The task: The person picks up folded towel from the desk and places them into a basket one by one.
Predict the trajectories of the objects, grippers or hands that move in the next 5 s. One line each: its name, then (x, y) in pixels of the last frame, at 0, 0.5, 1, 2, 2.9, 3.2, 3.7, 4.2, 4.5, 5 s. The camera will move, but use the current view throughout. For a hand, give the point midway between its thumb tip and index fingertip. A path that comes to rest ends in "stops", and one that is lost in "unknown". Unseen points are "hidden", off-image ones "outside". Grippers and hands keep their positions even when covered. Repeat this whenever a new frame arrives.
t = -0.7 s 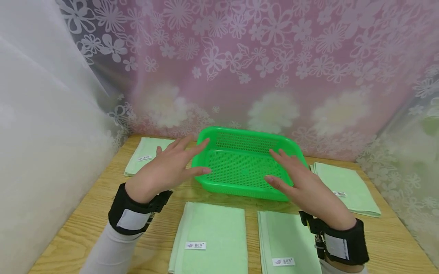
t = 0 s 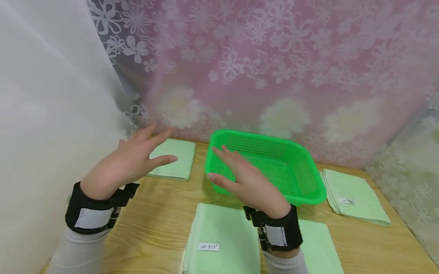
left hand: (180, 143) (159, 136) (153, 127) (158, 137) (160, 155) (160, 156) (160, 158) (159, 159) (158, 159) (155, 159)
right hand: (215, 160) (179, 160) (177, 151) (171, 148) (178, 163) (179, 164) (181, 168) (184, 165) stops

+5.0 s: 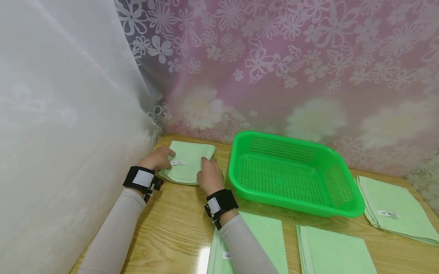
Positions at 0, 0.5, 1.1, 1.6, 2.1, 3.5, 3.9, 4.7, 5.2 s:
folded light green towel: (188, 162) (180, 147) (189, 149) (236, 164) (301, 181) (306, 150) (289, 164) (281, 173) (280, 175)
left hand: (177, 160) (166, 145) (173, 147) (215, 159) (275, 175) (280, 145) (270, 160) (268, 178) (270, 178)
right hand: (204, 164) (197, 149) (209, 150) (258, 166) (321, 184) (325, 152) (303, 162) (289, 176) (293, 178)

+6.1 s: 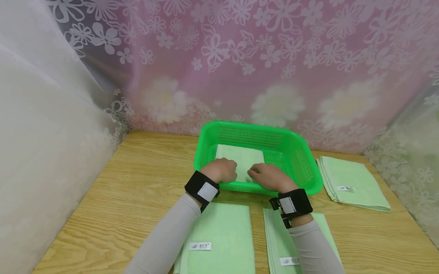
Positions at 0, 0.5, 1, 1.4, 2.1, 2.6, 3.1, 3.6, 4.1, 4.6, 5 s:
folded light green towel: (217, 239) (217, 239) (217, 239) (217, 239) (217, 239) (217, 239) (217, 241) (224, 238) (238, 215) (244, 195) (255, 169)
left hand: (237, 172) (239, 170) (227, 131) (221, 134) (198, 168) (198, 232) (202, 236) (205, 234) (217, 207) (222, 187) (235, 159)
right hand: (250, 172) (252, 168) (286, 130) (281, 139) (275, 181) (245, 236) (241, 239) (253, 234) (269, 212) (274, 190) (283, 161)

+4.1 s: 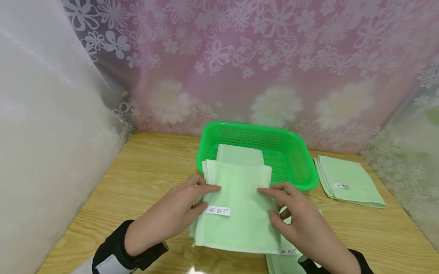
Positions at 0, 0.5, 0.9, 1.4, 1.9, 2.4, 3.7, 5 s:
folded light green towel: (237, 205) (243, 187) (254, 163) (256, 144) (254, 147) (249, 151) (244, 157) (245, 158)
left hand: (218, 198) (223, 180) (235, 155) (237, 137) (237, 140) (235, 144) (229, 154) (235, 168)
right hand: (266, 202) (270, 182) (279, 156) (281, 141) (276, 144) (265, 156) (258, 163) (257, 171)

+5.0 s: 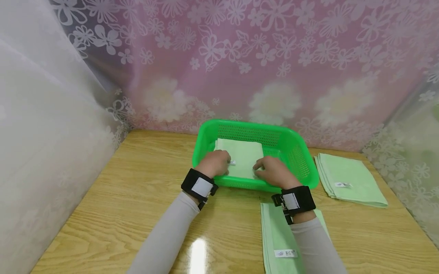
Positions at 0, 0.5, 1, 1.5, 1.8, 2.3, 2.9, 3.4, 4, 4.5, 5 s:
folded light green towel: (286, 239) (286, 239) (286, 239) (286, 239) (286, 239) (286, 239) (286, 239) (286, 239) (286, 239) (301, 248) (299, 250)
left hand: (232, 168) (234, 176) (234, 175) (236, 149) (236, 132) (261, 149) (271, 155) (283, 177) (276, 232) (280, 236) (278, 237)
right hand: (256, 171) (258, 174) (258, 173) (257, 155) (265, 140) (288, 144) (331, 154) (328, 169) (322, 229) (314, 235) (313, 238)

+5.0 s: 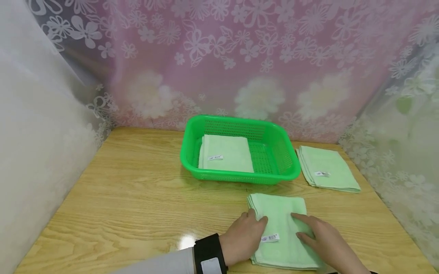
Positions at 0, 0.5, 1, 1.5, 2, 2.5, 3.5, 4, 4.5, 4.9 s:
folded light green towel: (283, 231) (290, 226) hidden (218, 169) (233, 134) (231, 129) (225, 145) (226, 147) stops
left hand: (264, 226) (274, 223) (248, 189) (216, 169) (218, 130) (215, 128) (215, 149) (212, 150) (215, 150) (218, 150)
right hand: (296, 225) (311, 219) (287, 190) (259, 169) (259, 133) (257, 128) (246, 145) (248, 149) stops

